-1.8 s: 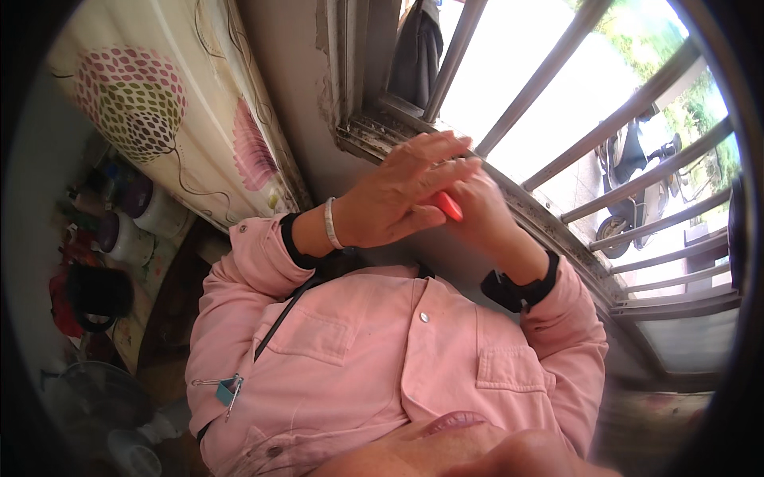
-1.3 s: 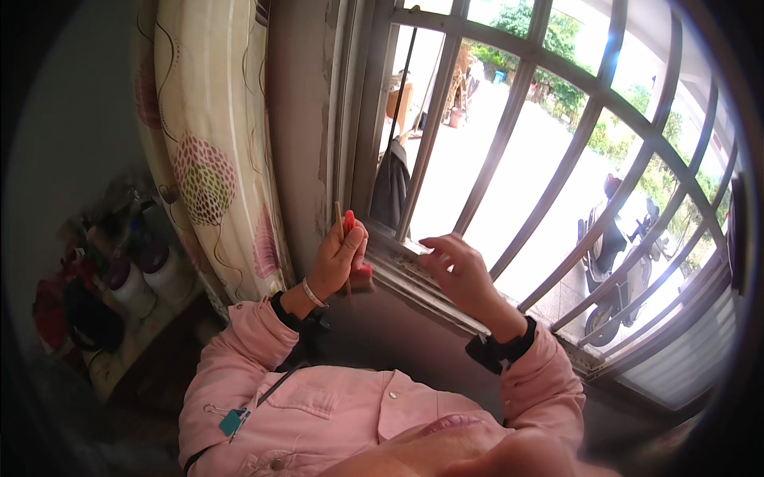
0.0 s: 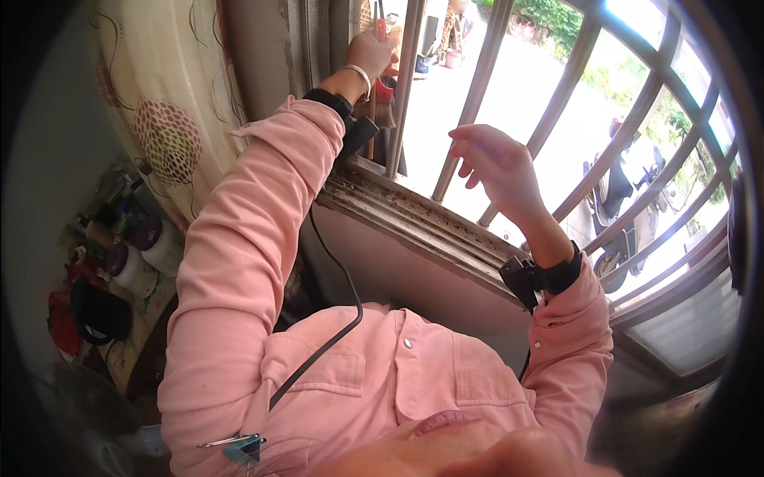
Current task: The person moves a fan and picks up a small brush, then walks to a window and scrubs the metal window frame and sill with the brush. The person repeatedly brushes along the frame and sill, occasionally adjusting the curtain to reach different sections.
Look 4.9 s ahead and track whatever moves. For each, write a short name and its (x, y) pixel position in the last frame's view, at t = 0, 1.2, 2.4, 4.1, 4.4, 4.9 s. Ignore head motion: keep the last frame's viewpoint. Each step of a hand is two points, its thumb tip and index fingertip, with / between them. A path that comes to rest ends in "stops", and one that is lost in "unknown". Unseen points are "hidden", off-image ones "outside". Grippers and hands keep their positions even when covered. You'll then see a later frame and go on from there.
red-handled brushes and wooden stick bunch: (382, 72) (419, 34) (411, 31) (425, 87) (380, 126) (377, 194)
dark gray cloth on a hanger: (386, 145) (438, 106) (453, 129) (477, 137) stops
left hand: (400, 38)/(396, 47) (453, 37)/(444, 42) (448, 10)/(450, 10) (445, 39)/(442, 53) (372, 81)/(369, 111) (420, 230)/(397, 205)
right hand: (459, 143)/(449, 137) (517, 56)/(513, 49) (531, 20)/(520, 20) (519, 100)/(522, 85) (445, 207)/(440, 191) (424, 233)/(415, 220)

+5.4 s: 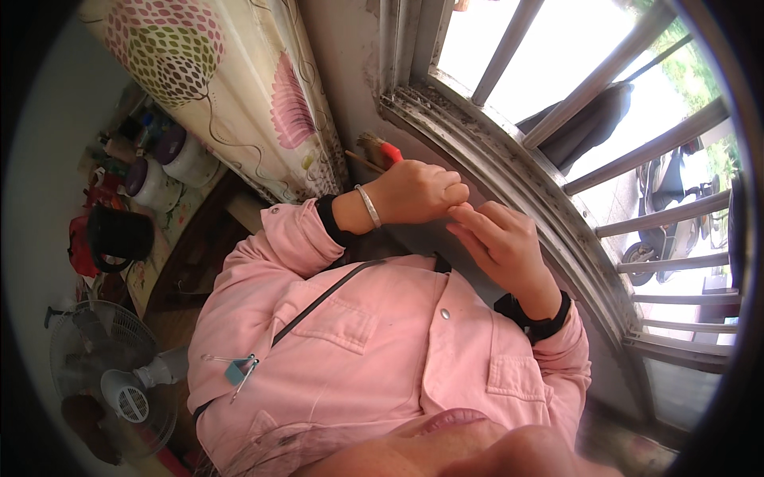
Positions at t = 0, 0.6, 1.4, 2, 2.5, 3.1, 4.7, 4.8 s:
red-handled brushes and wooden stick bunch: (406, 174) (394, 151) (356, 142) (352, 148) stops
left hand: (460, 202)/(444, 196) (440, 178)/(434, 164) (389, 150)/(378, 141) (384, 154)/(374, 146) (379, 153)/(369, 146) stops
right hand: (458, 230)/(459, 212) (449, 185)/(455, 181) (438, 98)/(416, 78) (444, 107)/(432, 102) (459, 86)/(458, 85) (430, 100)/(415, 89) (446, 99)/(442, 97) (445, 103)/(440, 100)

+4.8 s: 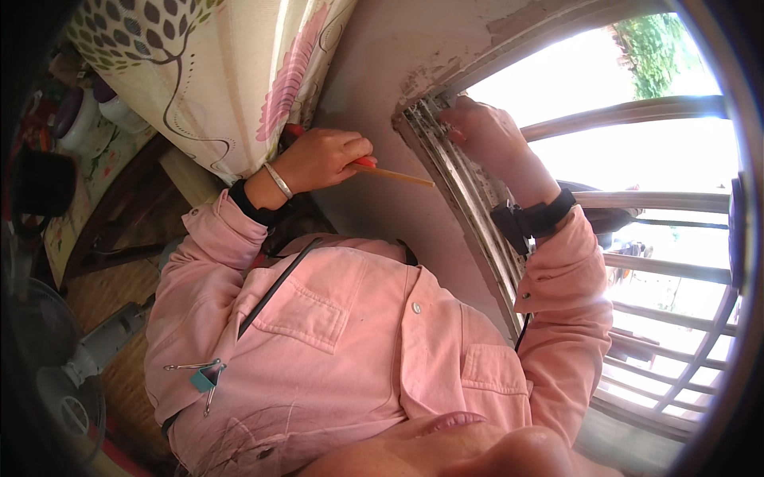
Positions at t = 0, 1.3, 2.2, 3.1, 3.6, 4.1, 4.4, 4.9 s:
right hand: (458, 129)/(453, 122) (438, 116)/(429, 100) (433, 118)/(429, 105) (461, 118)/(452, 107) (429, 118)/(416, 105) (463, 121)/(456, 114) (494, 112)/(494, 108) (493, 100)/(486, 91)

